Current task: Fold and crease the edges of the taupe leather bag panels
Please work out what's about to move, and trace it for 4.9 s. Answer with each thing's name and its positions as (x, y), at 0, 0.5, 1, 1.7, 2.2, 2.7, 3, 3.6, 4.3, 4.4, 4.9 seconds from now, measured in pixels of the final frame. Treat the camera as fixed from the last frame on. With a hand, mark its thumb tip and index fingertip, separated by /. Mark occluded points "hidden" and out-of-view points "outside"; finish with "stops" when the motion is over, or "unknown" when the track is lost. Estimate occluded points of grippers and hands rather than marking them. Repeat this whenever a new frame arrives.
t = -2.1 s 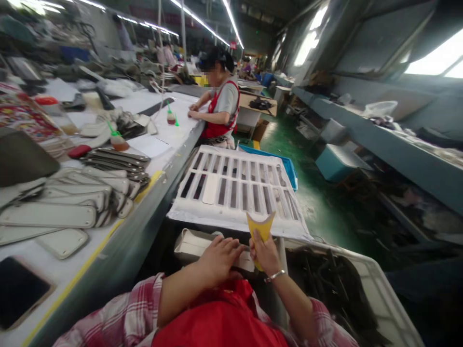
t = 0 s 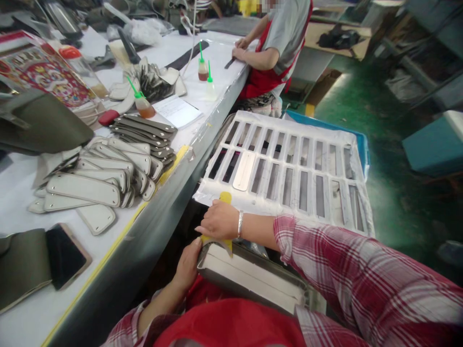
yellow plastic scraper tool: (221, 229) (228, 246) (231, 248) (230, 235) (230, 237) (232, 249) (233, 250) (237, 254) (239, 266) (240, 266) (241, 258)
taupe leather bag body with white bottom: (253, 278) (246, 279) (248, 279) (246, 273) (248, 271) (249, 274) (248, 277) (245, 279) (240, 282) (242, 283) (244, 279)
left hand: (198, 246)/(204, 243) (204, 235)/(213, 234) (204, 240)/(213, 232) (201, 241)/(211, 231) (205, 237)/(213, 228) (208, 238)/(214, 229) (210, 237)/(215, 229) (212, 242)/(217, 231) (201, 231)/(215, 233) (202, 230)/(218, 234) (207, 226)/(223, 232)
right hand: (194, 233)/(208, 229) (207, 227)/(218, 233) (206, 233)/(219, 235) (205, 226)/(221, 228) (202, 230)/(221, 230) (215, 235)/(215, 234) (213, 232)/(223, 236) (218, 238)/(226, 239) (226, 248)/(233, 245) (224, 247)/(231, 244) (223, 234)/(237, 248)

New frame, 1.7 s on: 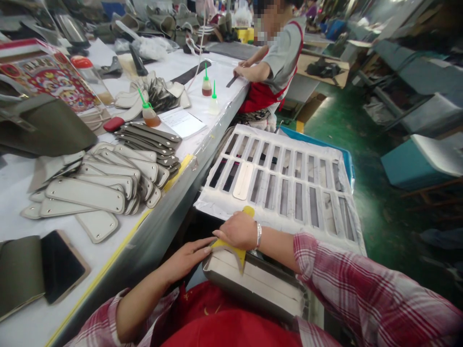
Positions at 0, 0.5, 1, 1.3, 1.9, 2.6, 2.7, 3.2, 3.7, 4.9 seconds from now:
yellow plastic scraper tool: (237, 243) (236, 245) (239, 257) (239, 258) (243, 262) (247, 274) (248, 273) (248, 266) (248, 268) (247, 253)
taupe leather bag body with white bottom: (255, 280) (257, 275) (257, 275) (257, 278) (253, 287) (246, 314) (249, 313) (251, 293) (252, 288) (252, 274)
left hand: (211, 249)/(218, 238) (214, 244)/(219, 236) (217, 246)/(221, 237) (218, 245)/(222, 237) (221, 249)/(224, 238) (210, 239)/(222, 241) (212, 237)/(225, 242) (215, 233)/(229, 240) (224, 241)/(232, 242) (214, 230)/(226, 235)
right hand: (213, 234)/(227, 236) (210, 237)/(227, 238) (223, 243)/(221, 242) (221, 240)/(228, 244) (226, 245)/(231, 247) (235, 256)/(239, 253) (232, 255)/(237, 252) (231, 241)/(243, 256) (232, 246)/(241, 255) (231, 238)/(239, 241)

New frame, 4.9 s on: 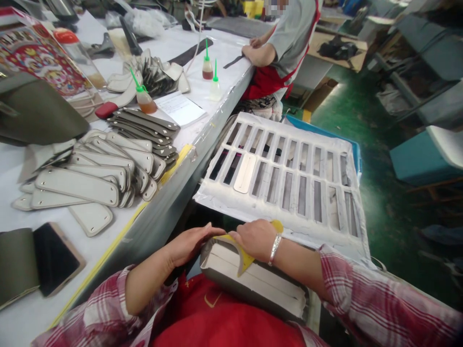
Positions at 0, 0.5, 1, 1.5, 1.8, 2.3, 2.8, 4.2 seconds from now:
yellow plastic scraper tool: (247, 251) (245, 259) (249, 269) (253, 226) (224, 224) (199, 219) (229, 249) (184, 315)
taupe leather bag body with white bottom: (253, 278) (251, 281) (257, 290) (245, 287) (231, 286) (218, 276) (232, 325) (248, 330)
left hand: (213, 226)/(226, 231) (223, 236)/(232, 237) (225, 239)/(234, 238) (207, 237)/(220, 233) (208, 243)/(220, 233) (208, 241)/(217, 243) (194, 236)/(206, 232) (188, 235)/(219, 240)
right hand: (231, 234)/(240, 237) (232, 243)/(226, 241) (235, 248)/(230, 246) (245, 193)/(246, 227) (218, 193)/(219, 225) (195, 197)/(197, 226) (231, 224)/(222, 227) (191, 293)/(184, 305)

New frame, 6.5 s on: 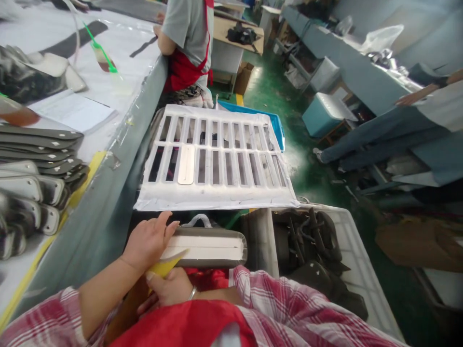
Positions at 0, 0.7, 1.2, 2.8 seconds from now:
yellow plastic scraper tool: hidden (198, 271) (262, 209) hidden
taupe leather bag body with white bottom: (204, 248) (187, 291) (199, 285) (189, 270)
left hand: (176, 224)/(170, 215) (94, 242)/(129, 226) (133, 257)/(151, 238) (235, 276)/(237, 240)

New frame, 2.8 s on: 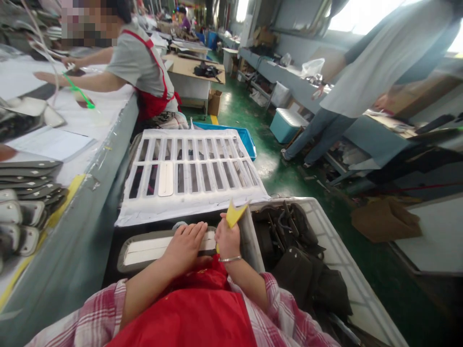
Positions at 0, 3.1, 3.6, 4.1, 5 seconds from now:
taupe leather bag body with white bottom: (165, 251) (141, 255) (166, 231) (174, 226) (165, 223)
taupe leather base panel with studs: hidden hidden (166, 250) (175, 243) (173, 240)

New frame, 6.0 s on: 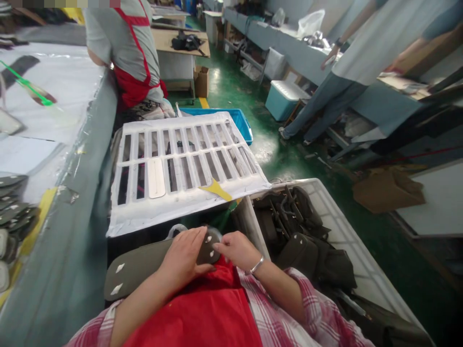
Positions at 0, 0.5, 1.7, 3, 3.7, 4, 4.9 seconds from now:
taupe leather base panel with studs: (161, 262) (163, 258) (155, 264) (156, 262) (155, 259) (150, 256) (142, 261)
left hand: (211, 265)/(209, 231) (211, 259)/(212, 232) (207, 272)/(201, 235) (97, 274)/(94, 285) (102, 271)/(98, 268) (100, 273)/(98, 268) (99, 279)/(95, 273)
right hand: (215, 245)/(222, 256) (217, 242)/(223, 255) (211, 245)/(220, 248) (196, 247)/(201, 236) (192, 242)/(197, 224) (107, 301)/(111, 253) (94, 298)/(98, 261)

